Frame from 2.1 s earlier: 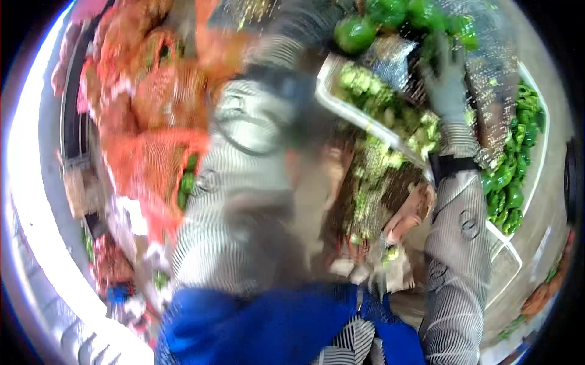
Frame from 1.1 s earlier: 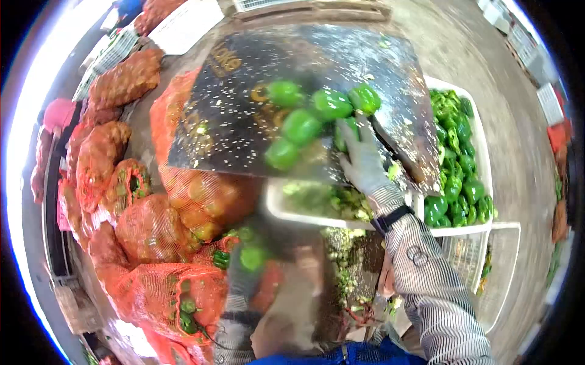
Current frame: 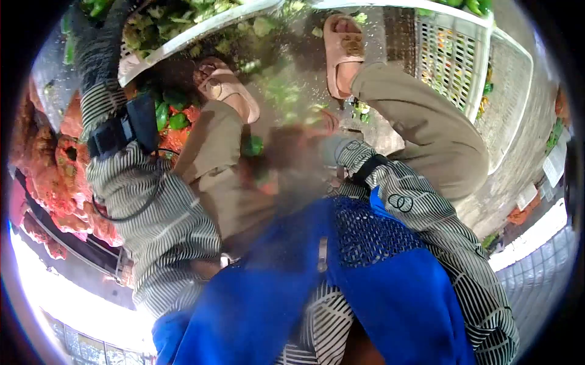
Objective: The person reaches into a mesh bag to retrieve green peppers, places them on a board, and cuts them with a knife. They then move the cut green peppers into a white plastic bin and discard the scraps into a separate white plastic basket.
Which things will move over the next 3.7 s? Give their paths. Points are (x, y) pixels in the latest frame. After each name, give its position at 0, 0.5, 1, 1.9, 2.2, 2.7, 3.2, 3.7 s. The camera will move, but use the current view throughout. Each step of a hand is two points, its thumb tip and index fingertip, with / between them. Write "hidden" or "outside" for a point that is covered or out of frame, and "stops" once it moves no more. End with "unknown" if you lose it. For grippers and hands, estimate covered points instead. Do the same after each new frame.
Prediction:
right hand: (318, 131)/(314, 116) (296, 155)/(285, 145) (293, 149)/(286, 139) (308, 126)/(295, 111) (300, 126)/(294, 112) (293, 117)/(287, 103) (285, 120)/(276, 105) (279, 127)/(271, 108)

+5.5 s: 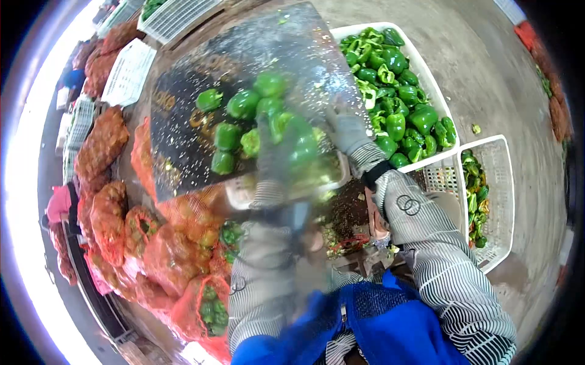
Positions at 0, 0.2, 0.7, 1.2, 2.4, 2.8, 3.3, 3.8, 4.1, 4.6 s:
knife with a brown handle: (331, 111) (326, 113) hidden hidden (339, 96) stops
large green bell pepper: (296, 139) (299, 130) (296, 131) (301, 131) (290, 117) (292, 114) (288, 118) (280, 138) (288, 120) (284, 120)
left hand: (290, 121)/(272, 115) (300, 124)/(282, 112) (287, 114)/(277, 109) (295, 120)/(277, 109) (296, 120)/(261, 108) (290, 131)/(271, 118) (277, 128)/(298, 118) (263, 129)/(268, 119) (293, 140)/(278, 113) (287, 138)/(273, 121)
right hand: (328, 122)/(331, 108) (334, 120)/(335, 108) (332, 166)/(335, 152) (320, 168)/(329, 155) (323, 131)/(309, 117) (306, 130)/(308, 120) (296, 158)/(290, 146) (296, 138)/(296, 128) (285, 158)/(287, 149) (286, 141)/(294, 125)

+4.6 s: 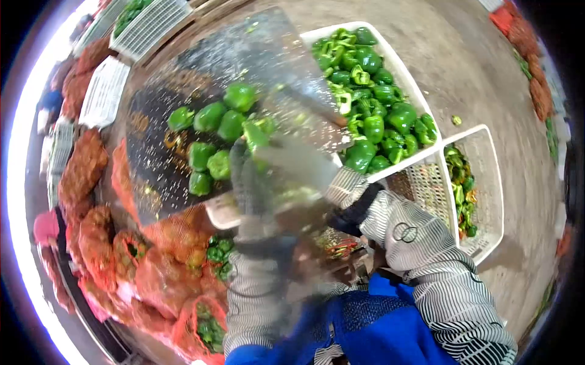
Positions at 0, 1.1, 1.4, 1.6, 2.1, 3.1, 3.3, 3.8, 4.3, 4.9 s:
large green bell pepper: (258, 135) (279, 112) (277, 124) (263, 140) (257, 141) (265, 174) (256, 173) (256, 184) (249, 173) (260, 168)
left hand: (261, 156)/(246, 138) (302, 145)/(275, 119) (292, 154)/(269, 126) (297, 164)/(276, 133) (264, 157)/(258, 136) (265, 184)/(252, 158) (280, 188)/(251, 157) (254, 186)/(253, 169) (269, 186)/(265, 165) (291, 182)/(290, 169)
right hand: (260, 160)/(268, 140) (288, 130)/(287, 95) (301, 150)/(284, 105) (275, 164)/(260, 123) (264, 167)/(246, 124) (262, 201)/(235, 162) (257, 196)/(234, 157) (247, 197)/(250, 170) (247, 169)/(242, 158) (260, 179)/(253, 159)

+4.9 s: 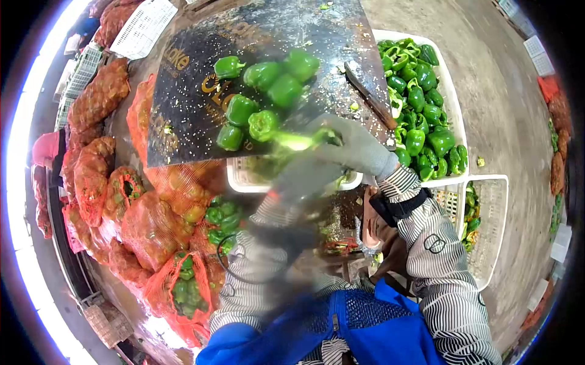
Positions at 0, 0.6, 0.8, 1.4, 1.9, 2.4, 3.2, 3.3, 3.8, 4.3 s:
knife with a brown handle: (370, 97) (370, 97) (370, 97) (367, 91) (358, 111) (354, 158) hidden hidden hidden hidden
large green bell pepper: (306, 141) (346, 119) (428, 89) (429, 114) stops
light green bell pepper: (263, 125) (263, 125) (263, 125) (300, 119) (322, 123) (323, 124) (314, 120) (307, 115) (325, 91) (325, 91)
green bell pepper: (285, 90) (285, 90) (285, 90) (285, 90) (285, 90) (285, 90) (285, 90) (285, 90) (288, 88) (299, 96)
left hand: (329, 165)/(330, 153) (312, 161)/(307, 148) (269, 174)/(252, 158) (327, 130)/(292, 104) (336, 135)/(310, 104) (330, 144)/(323, 113) (326, 122)/(297, 105) (297, 117)/(280, 114) (286, 99)/(276, 82) (296, 108)/(277, 94)
right hand: (316, 151)/(312, 129) (371, 114)/(362, 94) (445, 93)/(449, 72) (377, 114)/(372, 98) (367, 136)/(372, 117) (354, 164)/(360, 145) (342, 174)/(346, 161) (342, 183)/(350, 169) (341, 149)/(348, 142) (322, 130)/(330, 120)

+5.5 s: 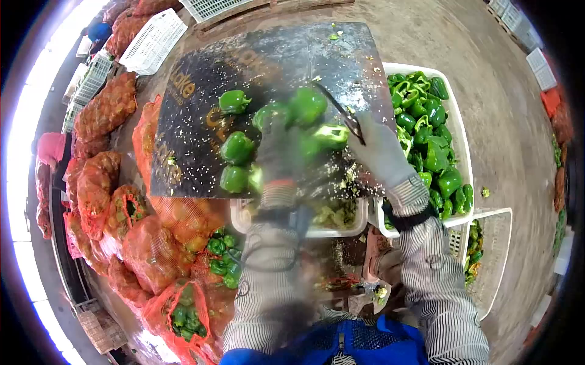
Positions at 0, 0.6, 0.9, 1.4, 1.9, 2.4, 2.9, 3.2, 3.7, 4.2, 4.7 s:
knife with a brown handle: (343, 112) (335, 116) (345, 122) (338, 115) (320, 125) (305, 134) (293, 140) (313, 151) (273, 143) (250, 149) hidden
green bell pepper: (306, 144) (313, 140) (316, 139) (321, 136) stops
green bell pepper: (271, 116) (271, 116) (271, 116) (272, 119) (273, 123) (270, 121) (277, 119) (295, 119) (284, 123) stops
left hand: (303, 129)/(286, 111) (309, 110)/(305, 96) (308, 113)/(309, 98) (289, 104)/(281, 94) (263, 126)/(263, 114) (262, 126)/(257, 121) (273, 130)/(271, 118) (283, 127)/(273, 113) (248, 141)/(216, 129) (242, 148)/(215, 126) (240, 145)/(216, 127)
right hand: (353, 134)/(361, 127) (346, 124)/(349, 107) (359, 141)/(355, 120) (343, 142)/(353, 132) (289, 156)/(299, 142) (298, 154)/(299, 139) (305, 153)/(305, 139) (319, 163)/(324, 145) (271, 150)/(280, 130) (248, 163)/(258, 146) (276, 186)/(280, 170)

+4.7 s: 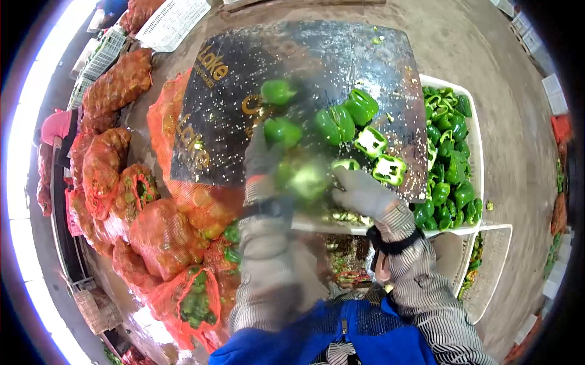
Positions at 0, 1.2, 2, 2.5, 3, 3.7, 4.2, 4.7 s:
knife with a brown handle: hidden hidden hidden hidden hidden (398, 121) (422, 147) (422, 147)
small green bell pepper with a stem: (277, 91) (291, 110) stops
small green bell pepper: hidden hidden (283, 173) (276, 174) (281, 172) (295, 176) (409, 243) (360, 226)
left hand: (288, 140)/(261, 117) (296, 124)/(280, 87) (269, 169)/(264, 156) (267, 173)/(262, 165) (278, 170)/(268, 159) (305, 182)/(285, 157) (395, 231)/(390, 203) (337, 208)/(361, 183)
right hand: (332, 187)/(334, 171) (303, 145)/(317, 131) (309, 214)/(320, 200) (306, 224)/(308, 219) (305, 208)/(308, 193) (389, 165)/(384, 130) (416, 254)/(429, 229) (428, 226)/(441, 183)

